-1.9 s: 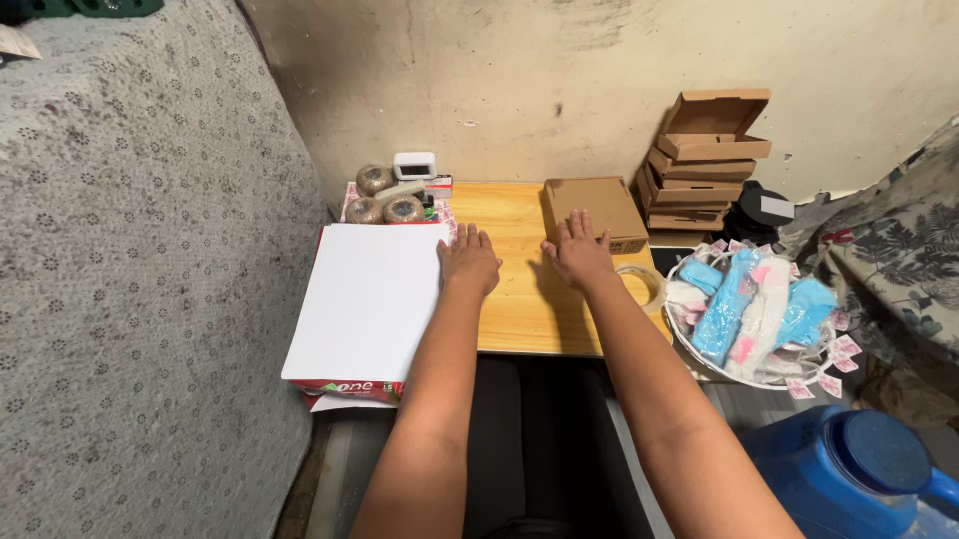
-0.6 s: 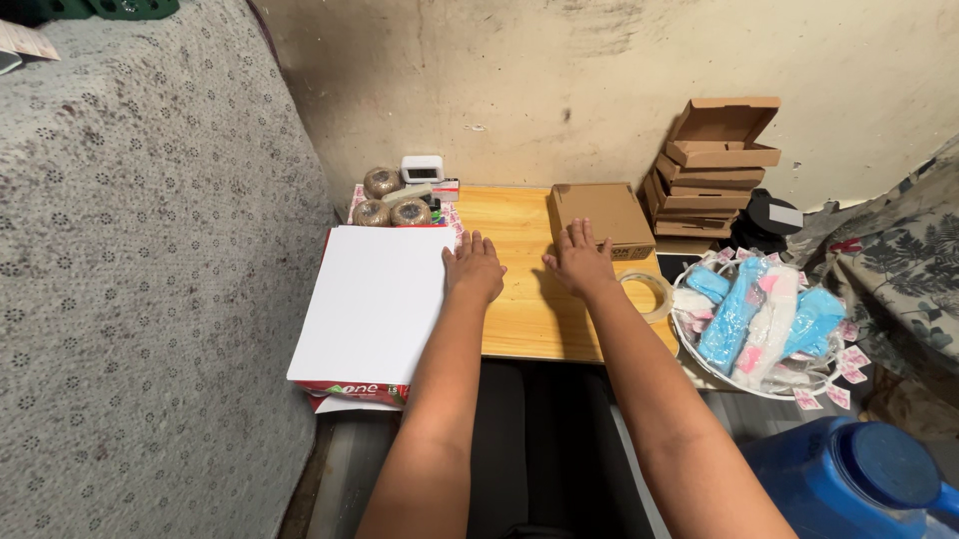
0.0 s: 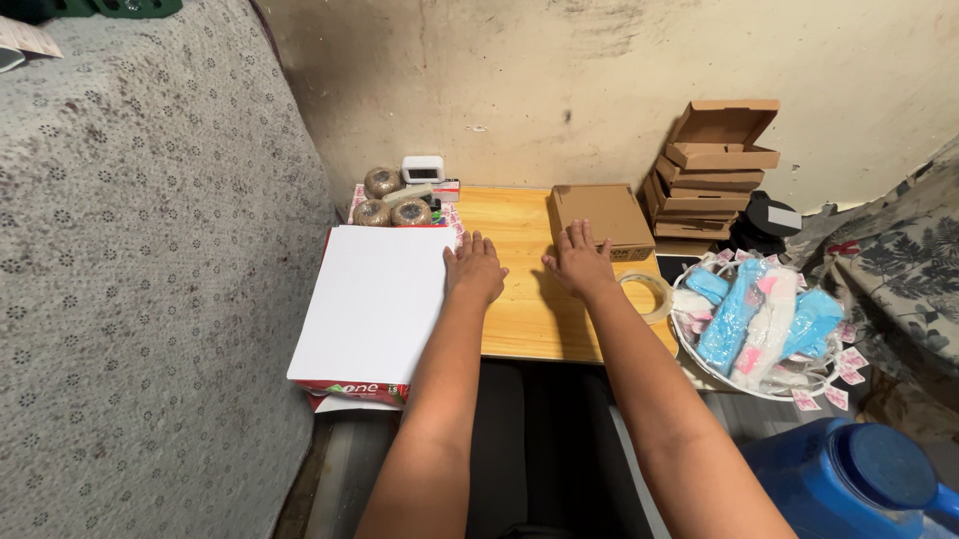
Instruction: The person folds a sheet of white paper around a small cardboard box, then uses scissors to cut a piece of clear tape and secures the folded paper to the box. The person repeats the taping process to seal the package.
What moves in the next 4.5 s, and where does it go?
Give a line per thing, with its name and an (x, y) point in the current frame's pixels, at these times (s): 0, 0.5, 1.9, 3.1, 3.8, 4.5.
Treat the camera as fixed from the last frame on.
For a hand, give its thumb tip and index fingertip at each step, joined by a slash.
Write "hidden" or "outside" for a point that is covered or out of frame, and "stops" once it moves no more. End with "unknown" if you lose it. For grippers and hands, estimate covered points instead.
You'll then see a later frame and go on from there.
clear tape roll: (646, 296) (646, 296) (502, 235) (389, 169) (400, 191) (526, 264)
green-handled scissors: (436, 213) (436, 213) hidden hidden (470, 204) (542, 271)
left hand: (504, 269)/(484, 237) (507, 275)/(497, 248) (493, 219)/(495, 216) (398, 181)/(390, 168) (412, 198)/(402, 184) (529, 283)/(525, 265)
right hand: (545, 256)/(564, 230) (548, 258)/(565, 234) (532, 187)/(536, 179) (442, 229)/(428, 213) (489, 212)/(493, 211) (536, 244)/(541, 227)

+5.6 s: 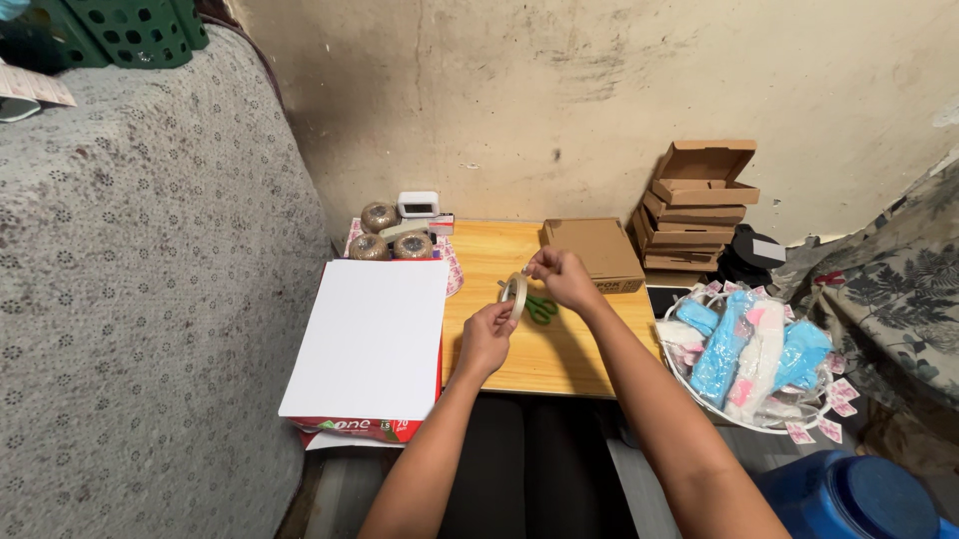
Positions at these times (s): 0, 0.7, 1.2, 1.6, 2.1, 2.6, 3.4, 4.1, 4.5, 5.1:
clear tape roll: (514, 298) (506, 312) (513, 310) (521, 311) (503, 324) (503, 310) (511, 292) stops
green-handled scissors: (533, 305) (533, 305) (533, 305) (533, 305) (533, 305) (527, 301) (572, 280) (563, 258) (563, 259) (579, 315)
left hand: (515, 321)/(515, 303) (501, 287)/(504, 265) (506, 304)/(504, 281) (518, 306)/(512, 286) (508, 312)/(516, 289) (509, 308)/(510, 268) (513, 292)/(522, 249) (520, 286)/(531, 243) (520, 287)/(531, 243) (517, 290)/(530, 231)
right hand: (528, 268)/(531, 271) (514, 281)/(514, 277) (518, 271)/(517, 270) (524, 264)/(524, 261) (518, 274)/(517, 269) (538, 316)/(538, 303) (590, 298)/(572, 281) (583, 276)/(563, 264) (580, 277)/(565, 266) (597, 325)/(587, 313)

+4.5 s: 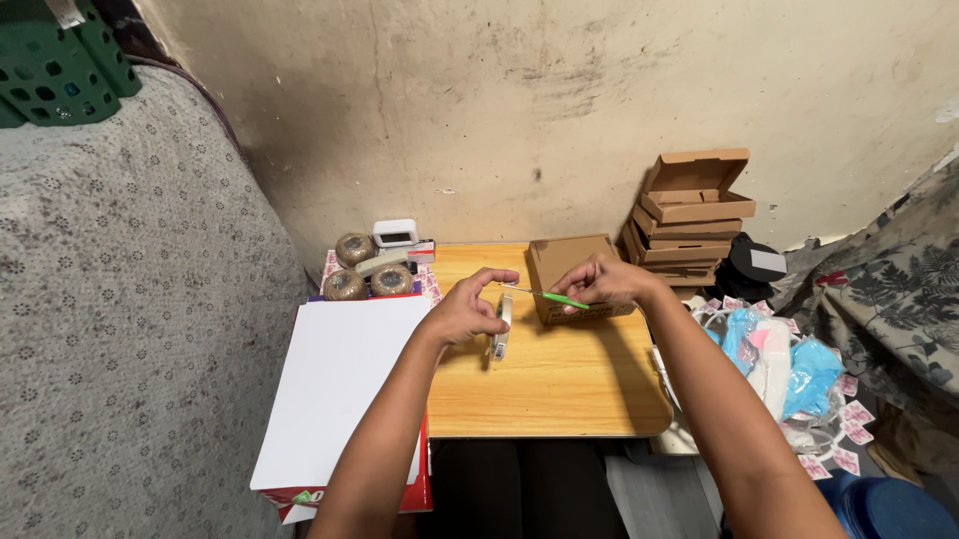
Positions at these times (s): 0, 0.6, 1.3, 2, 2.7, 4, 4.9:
clear tape roll: (501, 326) (496, 332) (519, 349) (546, 346) (590, 337) (565, 327) (552, 315)
green-handled scissors: (550, 296) (570, 353) (582, 360) stops
left hand: (505, 329)/(514, 278) (501, 336)/(511, 269) (529, 353)/(548, 297) (552, 349)/(574, 301) (595, 344)/(609, 295) (569, 335)/(579, 285) (556, 322)/(559, 272)
right hand: (570, 309)/(553, 297) (592, 359)/(581, 345) (554, 280)/(550, 282) (677, 292)/(676, 298) (699, 301)/(702, 307) (665, 280)/(668, 280) (620, 280)/(619, 276)

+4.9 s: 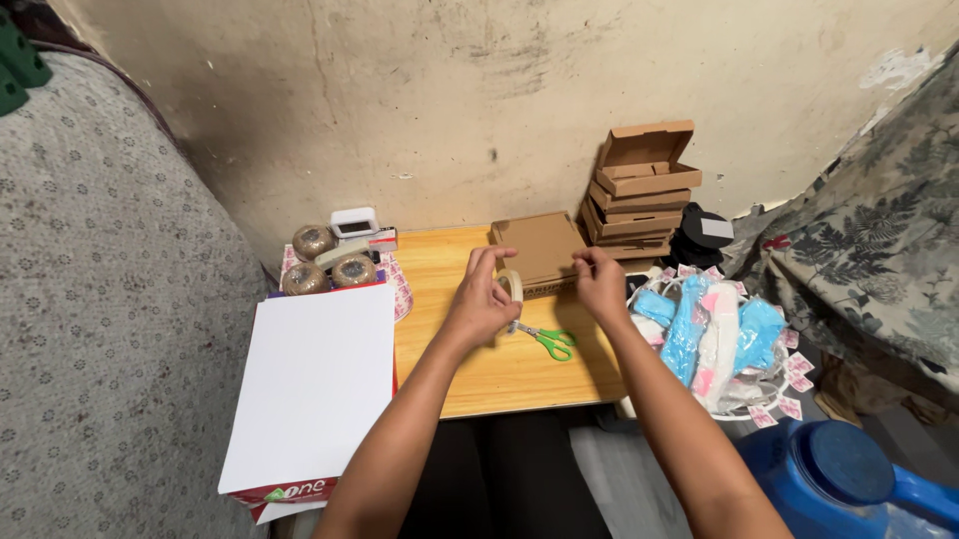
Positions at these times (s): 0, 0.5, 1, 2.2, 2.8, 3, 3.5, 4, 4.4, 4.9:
clear tape roll: (511, 299) (493, 274) (487, 238) (484, 232) (476, 235) (479, 238) (481, 271) (468, 279) (453, 307) (466, 313)
left hand: (515, 306)/(515, 256) (497, 280)/(495, 230) (495, 243)/(494, 194) (495, 271)/(486, 247) (491, 271)/(482, 254) (490, 275)/(481, 256) (484, 277)/(456, 250) (472, 280)/(446, 266) (464, 276)/(439, 265) (474, 291)/(481, 264)
right hand: (579, 259)/(578, 256) (533, 248)/(532, 242) (531, 225)/(529, 222) (504, 250)/(508, 235) (501, 249)/(505, 241) (505, 244)/(505, 240) (502, 246)/(502, 246) (485, 250)/(491, 255) (479, 247)/(485, 252) (484, 249)/(487, 248)

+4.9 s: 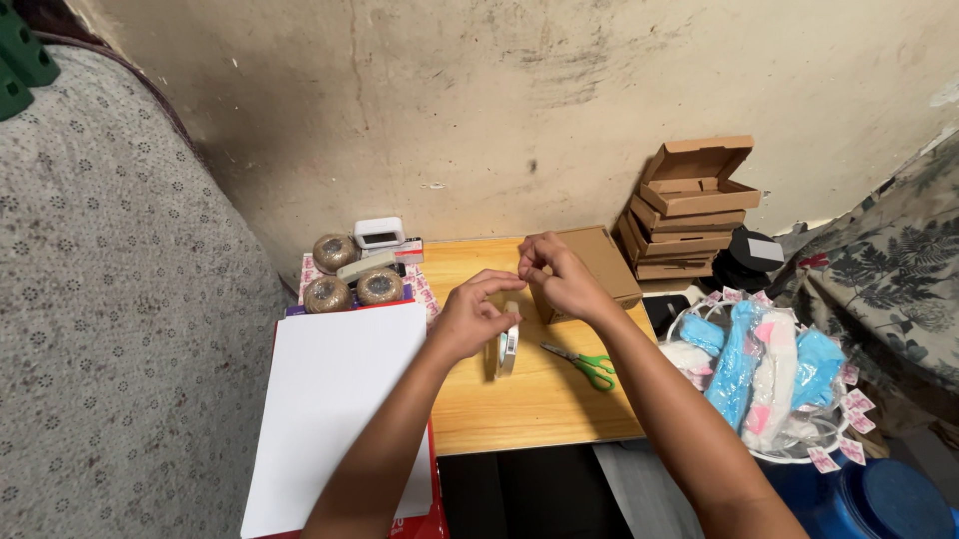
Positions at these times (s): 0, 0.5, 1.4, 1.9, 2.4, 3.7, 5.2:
clear tape roll: (506, 340) (502, 321) (503, 318) (500, 321) (487, 315) (454, 274) (454, 274)
green-handled scissors: (584, 364) (586, 362) (575, 309) (554, 299) (554, 295) (519, 328) (427, 243)
left hand: (518, 319)/(526, 288) (511, 313)/(512, 277) (513, 318)/(522, 273) (509, 321)/(519, 277) (503, 319)/(515, 266) (423, 240)/(402, 193) (343, 270)/(332, 232)
right hand: (528, 272)/(531, 271) (592, 359)/(591, 341) (593, 333)/(573, 311) (574, 316)/(550, 297) (568, 312)/(551, 290) (435, 321)/(445, 285) (433, 255)/(429, 252)

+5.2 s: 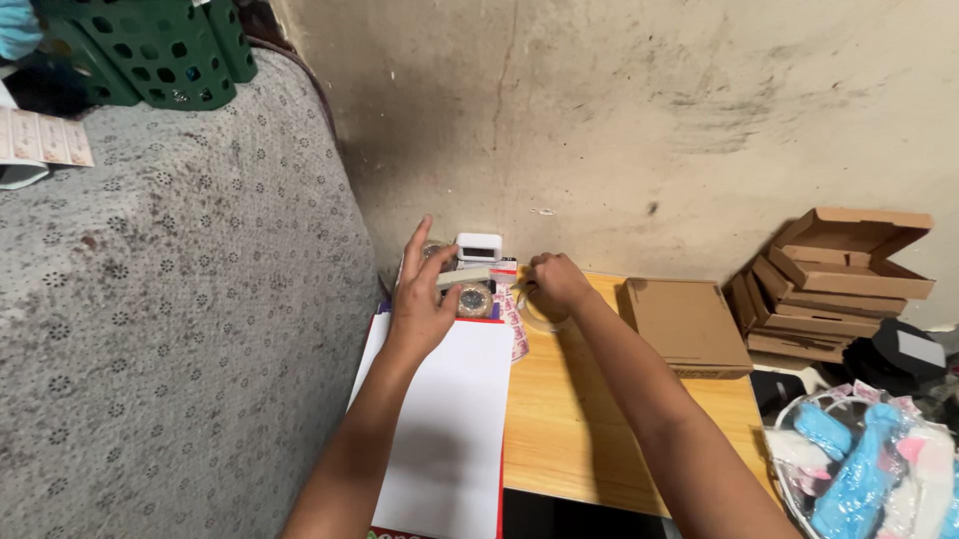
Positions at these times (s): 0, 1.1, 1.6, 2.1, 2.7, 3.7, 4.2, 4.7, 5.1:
green-handled scissors: (527, 274) (553, 280) stops
white paper sheet: (426, 419) (426, 419) (472, 422) (597, 395) (717, 427) (704, 396) (697, 403) (686, 396) (682, 394)
small closed cardboard box: (685, 326) (685, 326) (685, 326) (693, 339) (686, 394) hidden hidden hidden hidden
left hand: (457, 290)/(456, 253) (468, 314)/(463, 259) (527, 332)/(564, 246) (625, 321)/(690, 209) (765, 356)/(811, 224) (641, 295)/(649, 230) (709, 377)/(683, 286) (719, 433)/(697, 314) (709, 435)/(689, 310)
right hand: (532, 287)/(528, 283) (520, 335)/(523, 340) (573, 315)/(573, 313) (646, 367)/(741, 331) (745, 447)/(730, 351) (753, 378)/(768, 382) (742, 374)/(757, 379) (729, 364)/(742, 370) (727, 363)/(742, 374)

